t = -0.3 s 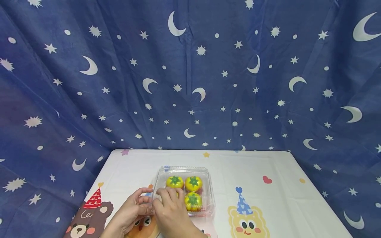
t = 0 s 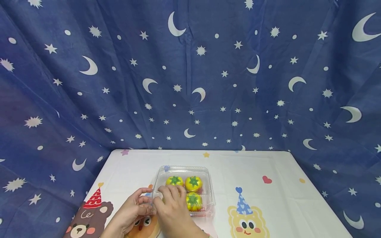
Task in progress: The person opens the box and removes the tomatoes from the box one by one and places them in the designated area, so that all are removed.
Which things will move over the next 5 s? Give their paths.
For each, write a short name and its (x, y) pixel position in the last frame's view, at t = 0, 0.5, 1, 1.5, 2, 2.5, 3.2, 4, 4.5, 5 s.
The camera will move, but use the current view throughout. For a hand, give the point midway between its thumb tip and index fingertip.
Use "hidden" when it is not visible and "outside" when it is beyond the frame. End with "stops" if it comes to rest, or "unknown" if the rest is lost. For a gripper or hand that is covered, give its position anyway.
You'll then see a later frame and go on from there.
clear plastic clamshell box: (183, 190) (184, 190) (184, 189) (183, 189) (183, 188) (183, 187) (183, 187) (184, 185) stops
right hand: (158, 204) (160, 204) (161, 201) (164, 196) (170, 190) (175, 183) (182, 174) (191, 166) (193, 163) (199, 158)

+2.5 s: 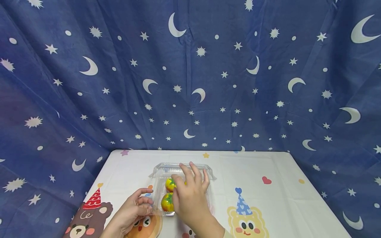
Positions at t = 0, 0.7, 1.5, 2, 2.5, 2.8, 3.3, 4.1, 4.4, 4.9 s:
clear plastic clamshell box: (183, 188) (183, 187) (184, 185) (183, 184) (183, 182) (183, 182) (183, 181) (183, 180) stops
right hand: (175, 183) (182, 174) (191, 166) (193, 163) (199, 159) (208, 154) (214, 153) stops

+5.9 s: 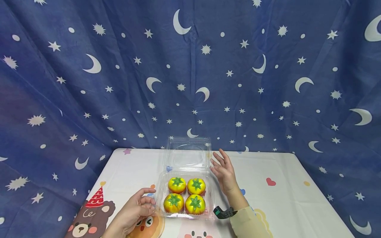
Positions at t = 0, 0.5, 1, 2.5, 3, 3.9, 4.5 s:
right hand: (217, 158) (216, 158) (215, 160) (214, 164) (208, 169) (200, 175) (198, 178)

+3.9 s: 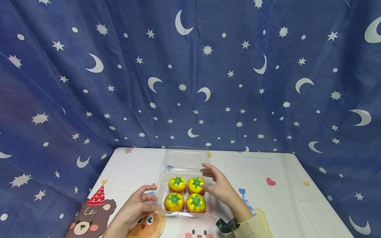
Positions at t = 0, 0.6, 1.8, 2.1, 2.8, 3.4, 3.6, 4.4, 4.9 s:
yellow tomato with green top: (196, 186) (196, 186) (195, 185) (195, 185) (195, 185) (195, 183) (195, 181) (199, 177) (205, 175)
right hand: (201, 175) (198, 178) (196, 182) (195, 183) (194, 183) (195, 180) (196, 180) (200, 176) (205, 175)

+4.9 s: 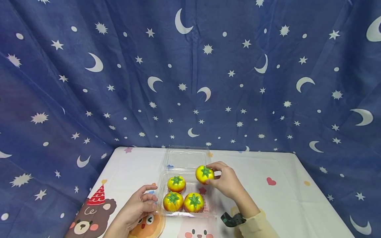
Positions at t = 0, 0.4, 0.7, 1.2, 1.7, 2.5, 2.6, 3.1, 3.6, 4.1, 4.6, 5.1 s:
yellow tomato with green top: (205, 175) (211, 174) (214, 172) (222, 171) stops
right hand: (206, 174) (211, 173) (215, 172) (224, 170) (227, 172) (226, 171) (226, 171) (227, 170) (229, 169) (233, 168) (233, 168) (228, 170)

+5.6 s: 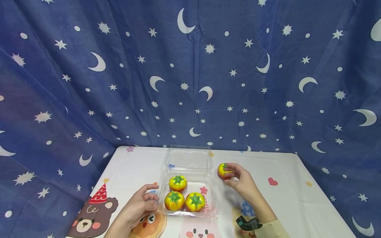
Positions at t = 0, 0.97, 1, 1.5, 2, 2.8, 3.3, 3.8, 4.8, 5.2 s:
yellow tomato with green top: (195, 202) (195, 202) (195, 202) (195, 202) (195, 202) (195, 202) (192, 203) (192, 203) (191, 200) (193, 195)
right hand: (224, 173) (213, 178) (212, 178) (205, 180) (199, 182) (195, 192) (193, 198) (195, 201) (195, 200) (196, 195)

